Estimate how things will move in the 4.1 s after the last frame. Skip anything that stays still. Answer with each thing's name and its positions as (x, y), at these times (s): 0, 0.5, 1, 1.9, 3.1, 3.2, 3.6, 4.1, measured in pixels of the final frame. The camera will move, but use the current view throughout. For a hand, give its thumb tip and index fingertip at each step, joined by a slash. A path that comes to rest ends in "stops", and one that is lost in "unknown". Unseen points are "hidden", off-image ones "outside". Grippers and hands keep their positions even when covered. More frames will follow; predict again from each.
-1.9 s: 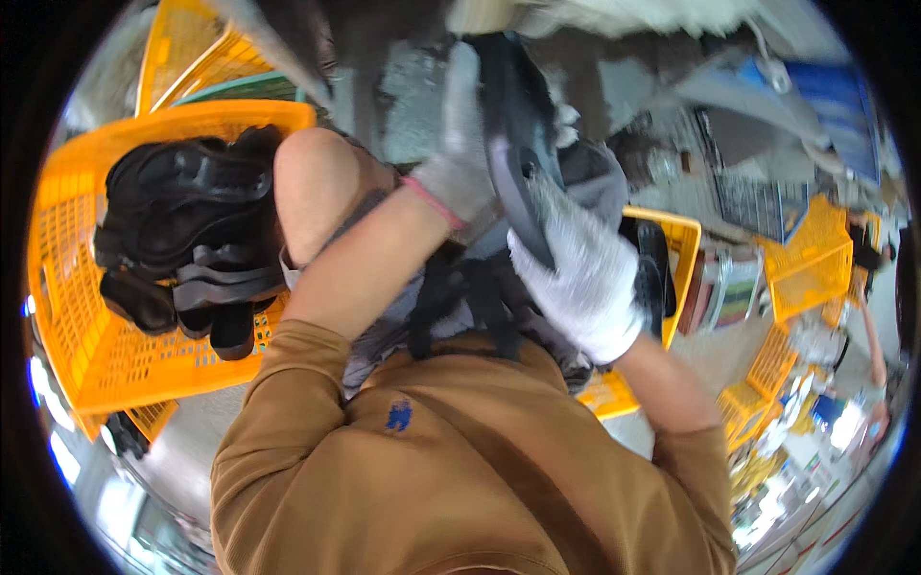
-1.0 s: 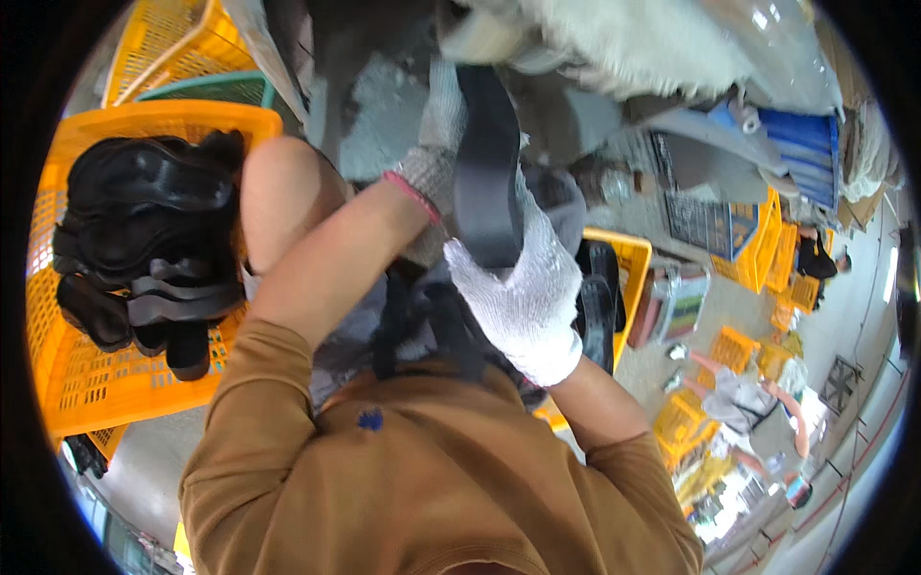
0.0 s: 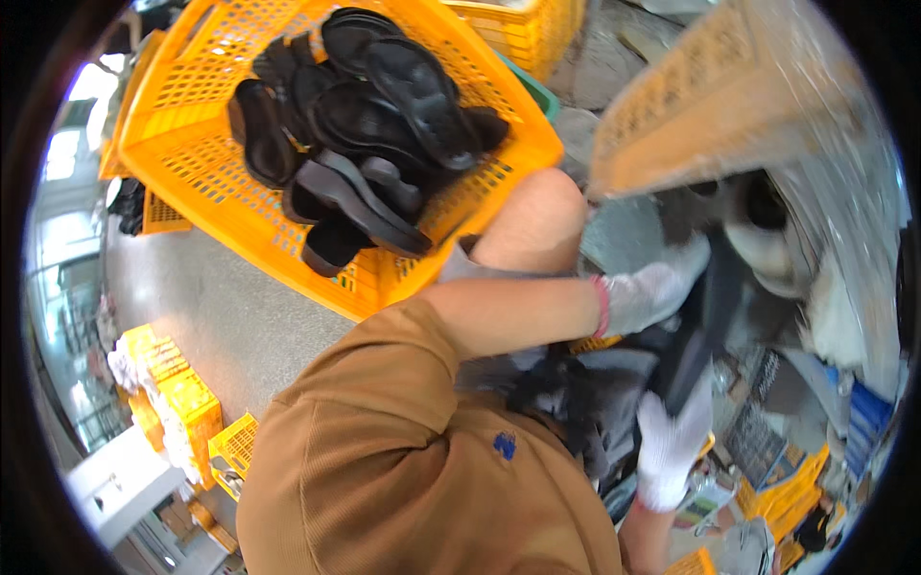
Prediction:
black shoe sole: (701, 323) (676, 427) hidden hidden hidden hidden hidden hidden
black shoe sole: (420, 98) (452, 121) (702, 390) (765, 292) (679, 311) (697, 292) (693, 291) (691, 325)
left hand: (702, 285)/(704, 283) (444, 83)/(436, 68) (715, 343)/(717, 327) (763, 257)/(759, 256) (716, 216)/(726, 248) (732, 202)/(742, 232) (717, 238)/(718, 245) (707, 224)/(718, 249)
right hand: (655, 382)/(695, 342) (663, 423)/(695, 403) (681, 451)/(707, 440) (749, 339)/(784, 333) (669, 309)/(701, 272) (678, 301)/(715, 262) (670, 324)/(716, 310) (676, 300)/(700, 267)

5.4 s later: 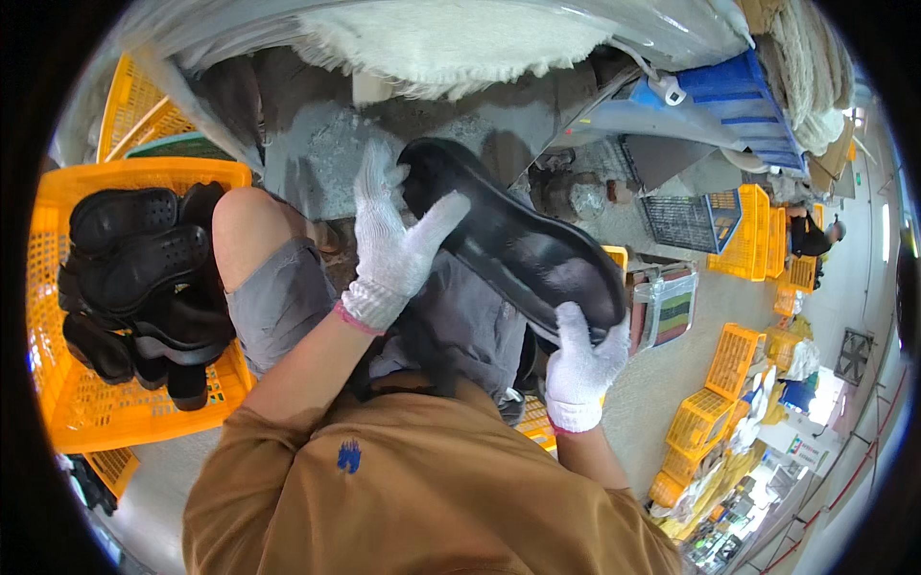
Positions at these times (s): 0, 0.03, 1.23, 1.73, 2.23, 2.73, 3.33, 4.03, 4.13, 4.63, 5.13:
black shoe sole: (512, 244) (506, 244) (588, 107) (437, 135) (363, 120) (264, 156) (257, 155) (543, 439) (545, 432) (506, 481) (476, 515)
yellow plastic crate of black soles: (544, 367) (544, 367) (544, 367) (544, 367) (544, 367) (544, 367) (544, 367) (544, 367) (544, 367) (544, 367) (536, 387)
left hand: (466, 182)/(429, 156) (460, 184)/(426, 158) (480, 73)/(481, 87) (490, 100)/(500, 110) (399, 92)/(421, 93) (391, 82)/(442, 85) (392, 87)/(431, 87) (388, 290)/(404, 276) (366, 310)/(380, 291) (338, 388)/(331, 367) (341, 356)/(334, 340)
right hand: (548, 311)/(579, 271) (541, 309)/(572, 267) (517, 136)/(557, 99) (523, 199)/(513, 144) (393, 140)/(421, 126) (367, 218)/(402, 160) (361, 195)/(390, 122) (537, 450)/(549, 436) (546, 436)/(558, 431) (541, 347)/(568, 338) (486, 444)/(482, 444)

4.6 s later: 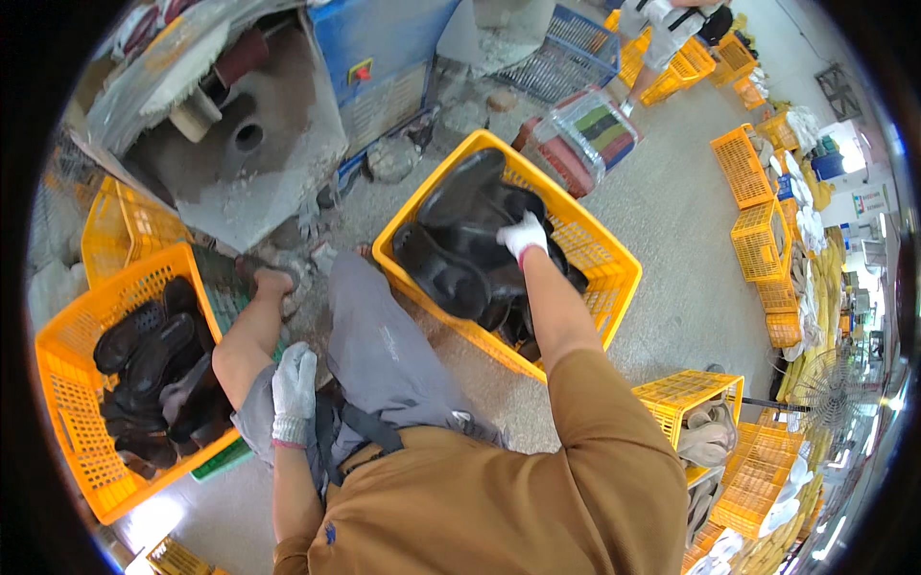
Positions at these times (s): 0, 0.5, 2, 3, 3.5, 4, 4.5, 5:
black shoe sole: (574, 388) (583, 453) (583, 453) (583, 453) (583, 453) (583, 453) hidden hidden
yellow plastic crate of black soles: (504, 259) (503, 263) (577, 347) (582, 355) stops
left hand: (308, 354)/(304, 346) (311, 335)/(307, 333) (386, 360)/(386, 360) (407, 387)/(410, 393) (392, 374)/(392, 375) (367, 361)/(366, 375) (380, 370)/(378, 376) (386, 376)/(380, 383)
right hand: (499, 234)/(524, 214) (551, 379)/(550, 383) (518, 410)/(522, 405) (425, 302)/(459, 274) (458, 342)/(482, 319) (451, 338)/(472, 315) stops

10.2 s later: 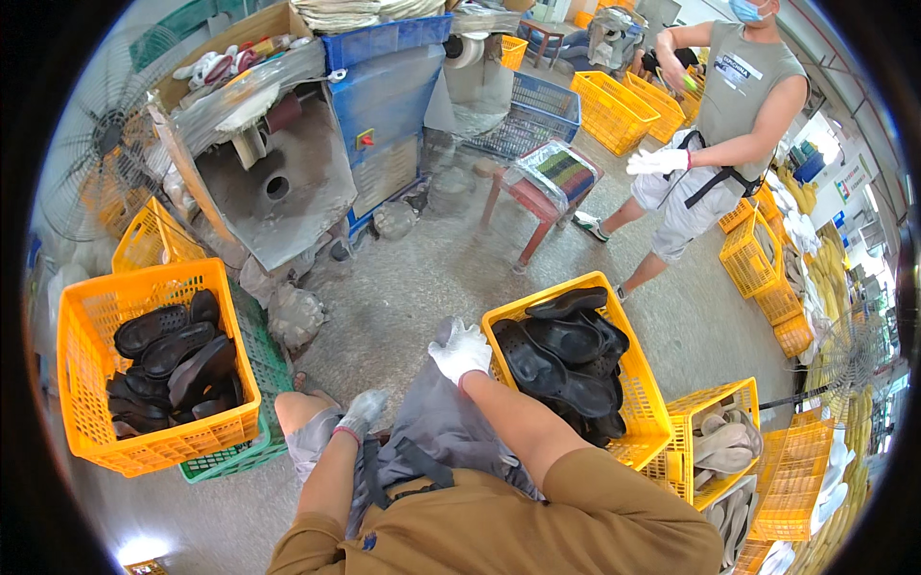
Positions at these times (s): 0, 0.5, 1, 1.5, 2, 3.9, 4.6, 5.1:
green air blow gun: (688, 82) (688, 82) (688, 82) (688, 82) (491, 242) (366, 216) (278, 227) (361, 188)
beige air hose: (589, 120) (589, 120) (589, 120) (589, 120) (589, 120) (432, 141) (438, 112) (462, 102)
left hand: (386, 392)/(383, 402) (386, 392)/(385, 402) (415, 415)/(405, 419) (405, 395)/(400, 401) (457, 237)/(483, 217) (385, 224)/(386, 228) (377, 208)/(386, 199) (410, 192)/(415, 191)
right hand: (434, 346)/(460, 323) (434, 346)/(461, 323) (438, 343)/(462, 323) (556, 285)/(559, 257) (510, 253)/(514, 238) (347, 221)/(363, 222) (280, 232)/(294, 229) (350, 174)/(362, 167)

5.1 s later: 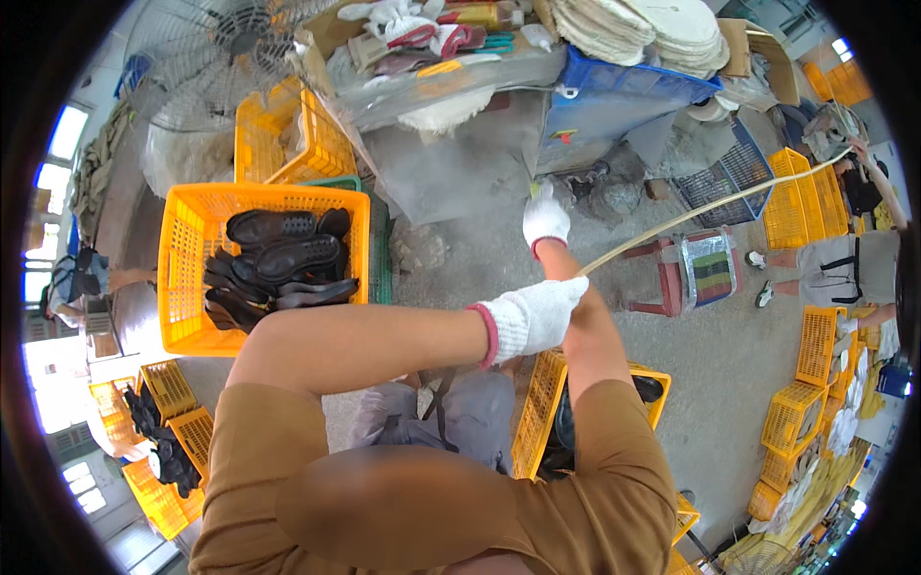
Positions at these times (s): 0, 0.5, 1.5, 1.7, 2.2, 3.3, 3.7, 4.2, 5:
green air blow gun: (535, 191) (506, 129) (422, 200) (485, 219) (519, 218) (463, 183) (398, 185) (488, 226) (462, 239)
beige air hose: (669, 226) (665, 226) (670, 238) (667, 232) (673, 254) (624, 224) (632, 244) (671, 236) (679, 248)
left hand: (570, 311)/(576, 300) (582, 324)/(581, 320) (556, 321)/(568, 300) (565, 312)/(577, 296) (568, 332)/(573, 317) (541, 270)/(540, 284) (553, 289)/(552, 293) (586, 314)/(586, 305) (598, 317)/(598, 311)
right hand: (531, 193)/(546, 188) (522, 117)/(501, 132) (415, 204)/(434, 199) (483, 215)/(492, 215) (519, 194)/(506, 209) (465, 162)/(456, 177) (407, 168)/(399, 198) (483, 229)/(497, 227) (460, 219)/(457, 239)

